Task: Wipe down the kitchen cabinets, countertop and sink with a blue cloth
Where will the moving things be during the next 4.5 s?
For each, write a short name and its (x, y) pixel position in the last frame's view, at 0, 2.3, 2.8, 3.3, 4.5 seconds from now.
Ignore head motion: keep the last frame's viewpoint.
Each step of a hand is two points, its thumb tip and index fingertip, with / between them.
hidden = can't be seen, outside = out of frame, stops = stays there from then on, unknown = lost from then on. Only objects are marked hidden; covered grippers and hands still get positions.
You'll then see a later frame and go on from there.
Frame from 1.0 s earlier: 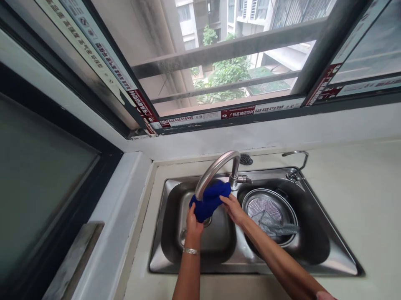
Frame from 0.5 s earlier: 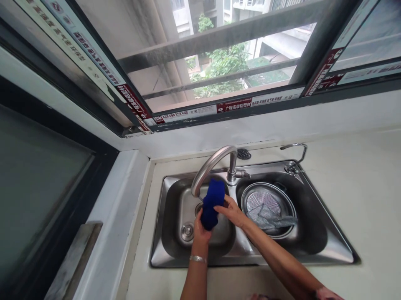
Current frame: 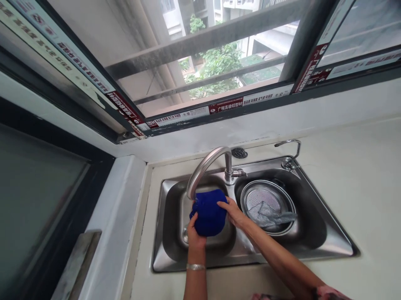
blue cloth: (209, 213) (201, 209) (202, 213) (205, 203) (213, 216)
left hand: (199, 212)/(198, 207) (185, 209)/(185, 204) (184, 214)/(185, 209) (189, 212)/(188, 209) (197, 215)/(195, 216)
right hand: (217, 201)/(216, 198) (211, 192)/(208, 186) (216, 223)/(207, 203) (217, 203)/(213, 200) (216, 205)/(214, 208)

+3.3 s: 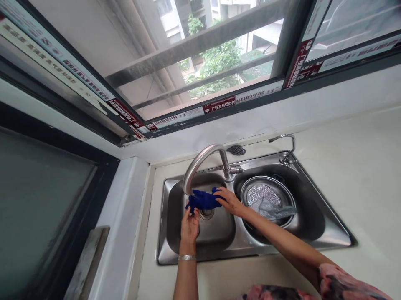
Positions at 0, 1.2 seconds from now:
blue cloth: (204, 200) (212, 212)
left hand: (189, 208)/(188, 205) (197, 211)/(195, 213)
right hand: (216, 199)/(212, 197) (215, 201)/(213, 205)

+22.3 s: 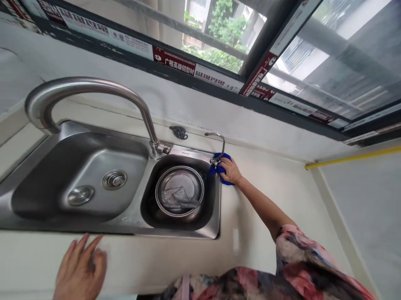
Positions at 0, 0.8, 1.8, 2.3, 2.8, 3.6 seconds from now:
blue cloth: (222, 167) (217, 217) (185, 243) (137, 201) (149, 171) (128, 166)
right hand: (221, 175)/(217, 169) (217, 225)/(213, 215) (181, 245)/(175, 236) (129, 211)/(125, 198) (130, 183)/(130, 178) (111, 165)/(115, 161)

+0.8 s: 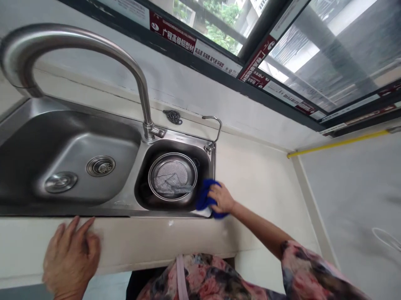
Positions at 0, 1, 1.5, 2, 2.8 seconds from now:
blue cloth: (210, 198) (180, 221) (129, 185) (140, 156) (114, 152)
left hand: (96, 232)/(92, 218) (94, 240)/(82, 221) (24, 264)/(34, 243) outside outside
right hand: (210, 205)/(206, 197) (176, 224)/(170, 216) (119, 195)/(115, 182) (118, 168)/(118, 163) (94, 150)/(98, 146)

